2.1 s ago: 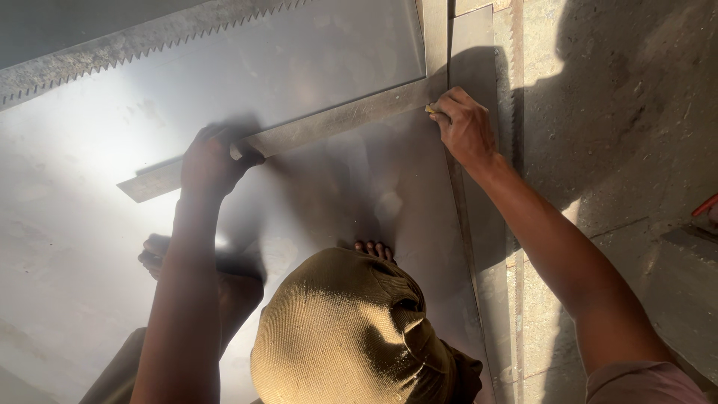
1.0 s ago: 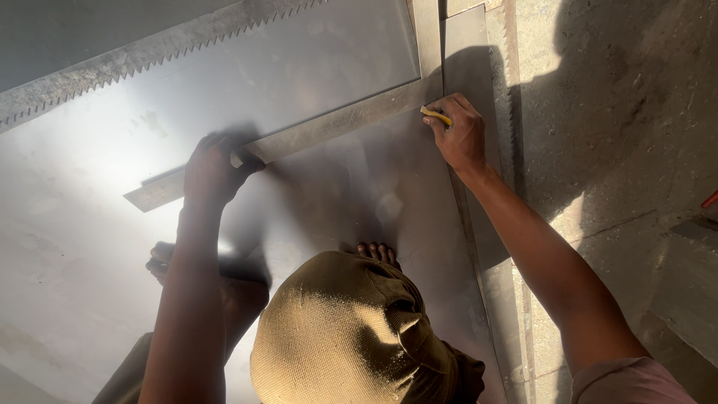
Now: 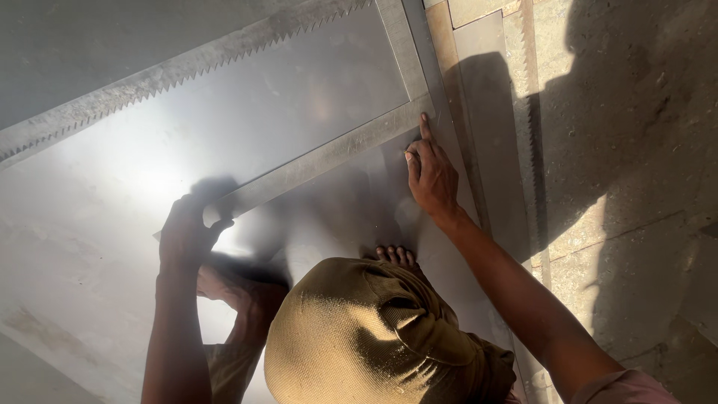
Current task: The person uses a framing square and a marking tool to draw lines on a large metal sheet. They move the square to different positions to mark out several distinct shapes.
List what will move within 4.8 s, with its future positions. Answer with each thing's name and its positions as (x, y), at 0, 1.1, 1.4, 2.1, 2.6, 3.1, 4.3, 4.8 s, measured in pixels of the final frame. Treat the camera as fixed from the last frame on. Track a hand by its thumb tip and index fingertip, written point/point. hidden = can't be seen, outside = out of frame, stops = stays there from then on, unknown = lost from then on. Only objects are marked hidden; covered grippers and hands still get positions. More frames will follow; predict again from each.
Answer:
steel framing square: (331, 155) (333, 148) (331, 151) (310, 164) (304, 162) (173, 212) (78, 258) (87, 253)
yellow marking tool: (411, 154) (350, 207) (202, 249) (179, 241) (180, 209) (182, 165) (178, 260) (27, 305)
left hand: (231, 218)/(227, 192) (228, 199)/(218, 187) (227, 162)/(229, 162) (228, 160)/(227, 165) (230, 159)/(230, 163) (82, 255)/(59, 238) (10, 303)/outside (21, 299)/outside
right hand: (409, 155)/(413, 155) (349, 211)/(346, 204) (206, 251)/(197, 246) (179, 245)/(174, 238) (235, 240)/(239, 231) (199, 178)/(194, 155) (173, 268)/(183, 230) (41, 306)/(27, 308)

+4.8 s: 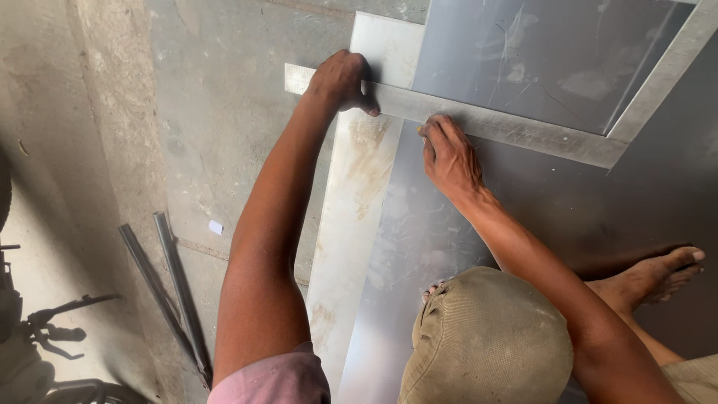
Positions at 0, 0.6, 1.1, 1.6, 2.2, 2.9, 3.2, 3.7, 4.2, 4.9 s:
steel framing square: (482, 121) (481, 121) (479, 121) (482, 121) (489, 112) (407, 157) (411, 202) (467, 145) stops
yellow marking tool: (423, 130) (419, 129) (416, 127) (425, 137) (420, 203) outside outside (565, 28) (551, 54) (550, 57)
left hand: (372, 115)/(364, 89) (372, 114)/(367, 90) (372, 112)/(367, 88) (373, 118)/(365, 91) (381, 111)/(372, 85) (357, 232)/(334, 231) (392, 291)/(362, 293) (450, 238)/(420, 242) (446, 237)/(417, 234) (442, 260)/(409, 252)
right hand: (429, 141)/(425, 134) (420, 139)/(420, 125) (419, 134)/(421, 128) (422, 152)/(424, 142) (422, 206)/(419, 203) outside outside (554, 46)/outside (535, 72)/(514, 17) (534, 72)/(521, 15)

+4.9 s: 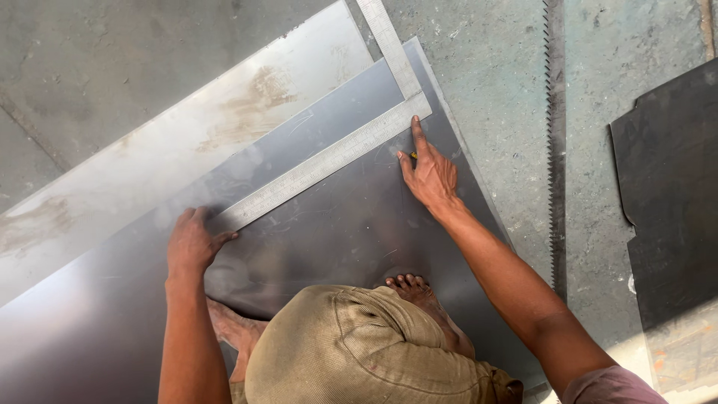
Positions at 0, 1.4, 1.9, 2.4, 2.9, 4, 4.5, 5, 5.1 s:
steel framing square: (331, 159) (333, 161) (302, 181) (298, 185) (258, 202) (113, 299) (118, 293) (135, 287) (128, 290)
yellow marking tool: (413, 155) (264, 260) (189, 272) (193, 264) (246, 241) (186, 296) (191, 288) (91, 329) (56, 364)
left hand: (239, 236)/(215, 211) (223, 208)/(225, 204) (226, 208)/(221, 201) (222, 208)/(218, 201) (228, 201)/(231, 198) (34, 361)/(18, 341) (44, 356)/(24, 335) (56, 350)/(37, 332) (61, 347)/(42, 330)
right hand: (400, 156)/(419, 116) (269, 259)/(263, 255) (193, 273)/(188, 270) (199, 263)/(196, 259) (245, 242)/(247, 234) (174, 295)/(186, 257) (178, 289)/(189, 255) (92, 329)/(90, 324) (61, 365)/(55, 363)

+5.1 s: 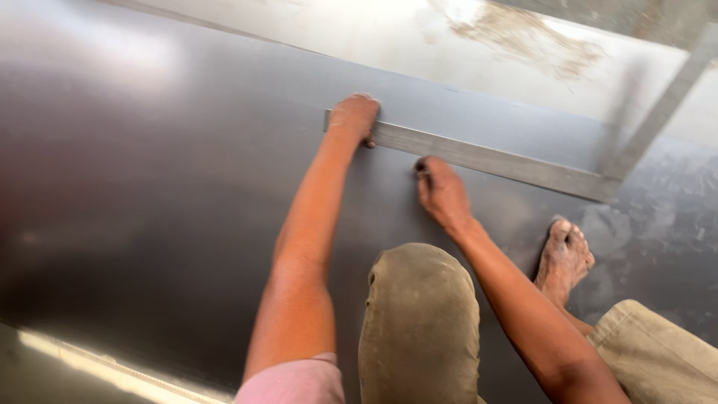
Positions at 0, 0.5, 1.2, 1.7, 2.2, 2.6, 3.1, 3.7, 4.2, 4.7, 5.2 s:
steel framing square: (494, 163) (486, 160) (492, 159) (492, 165) (421, 189) (35, 181) (68, 164) (64, 160) outside outside outside
yellow marking tool: (420, 168) (328, 140) hidden hidden (302, 228) (180, 259) (153, 199) (155, 197) (21, 205) outside outside
left hand: (367, 146)/(368, 118) (384, 116)/(388, 113) (381, 128)/(389, 116) (372, 144)/(376, 129) (292, 166)/(287, 143) outside outside outside outside outside outside
right hand: (421, 173)/(421, 168) (331, 144)/(329, 136) (378, 188)/(378, 182) (367, 183)/(369, 179) (311, 236)/(318, 229) (184, 266)/(205, 255) (161, 205)/(164, 202) (158, 201)/(162, 197) (20, 212)/(32, 212) outside outside

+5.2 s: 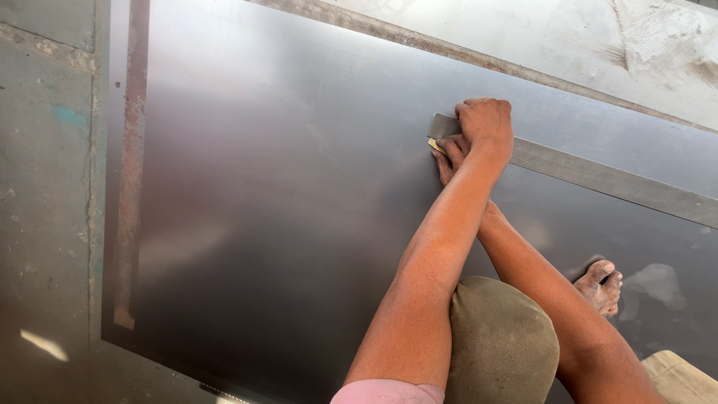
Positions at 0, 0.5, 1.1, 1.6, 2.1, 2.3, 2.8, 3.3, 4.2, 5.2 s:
steel framing square: (606, 180) (611, 180) (610, 180) (571, 161) (557, 143) (533, 150) (421, 105) stops
yellow marking tool: (436, 146) (436, 145) (436, 144) hidden hidden hidden (479, 138) (474, 140) (438, 141) (430, 131)
left hand: (488, 132)/(486, 121) (489, 135)/(487, 123) (489, 130)/(488, 121) (492, 159)/(492, 130) (523, 156)/(521, 117) (495, 159)/(496, 124) (319, 89)/(308, 52) (321, 101)/(311, 69) (320, 96)/(313, 68) (322, 95)/(314, 64)
right hand: (435, 152)/(437, 146) (434, 190)/(435, 186) (440, 158)/(443, 153) (476, 216)/(479, 211) (551, 151)/(554, 146) (516, 141)/(522, 135) (483, 146)/(493, 132) (478, 145)/(479, 142) (430, 142)/(437, 134) (411, 191)/(414, 184)

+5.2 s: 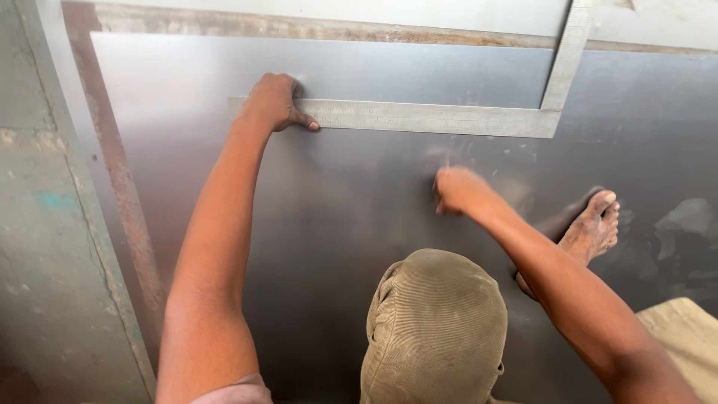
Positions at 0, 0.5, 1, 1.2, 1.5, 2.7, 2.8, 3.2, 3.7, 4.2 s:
yellow marking tool: (446, 150) (440, 145) (448, 174) (450, 160) (434, 145) (431, 145) (432, 145) (428, 146) (422, 147) (411, 139)
right hand: (437, 211)/(437, 202) (429, 145)/(437, 139) (439, 181)/(442, 172) (441, 161)/(446, 152) (426, 148)/(432, 139) (424, 145)/(429, 138) (422, 146)/(428, 140) (423, 180)/(416, 182) (413, 149)/(420, 139) (412, 144)/(416, 141)

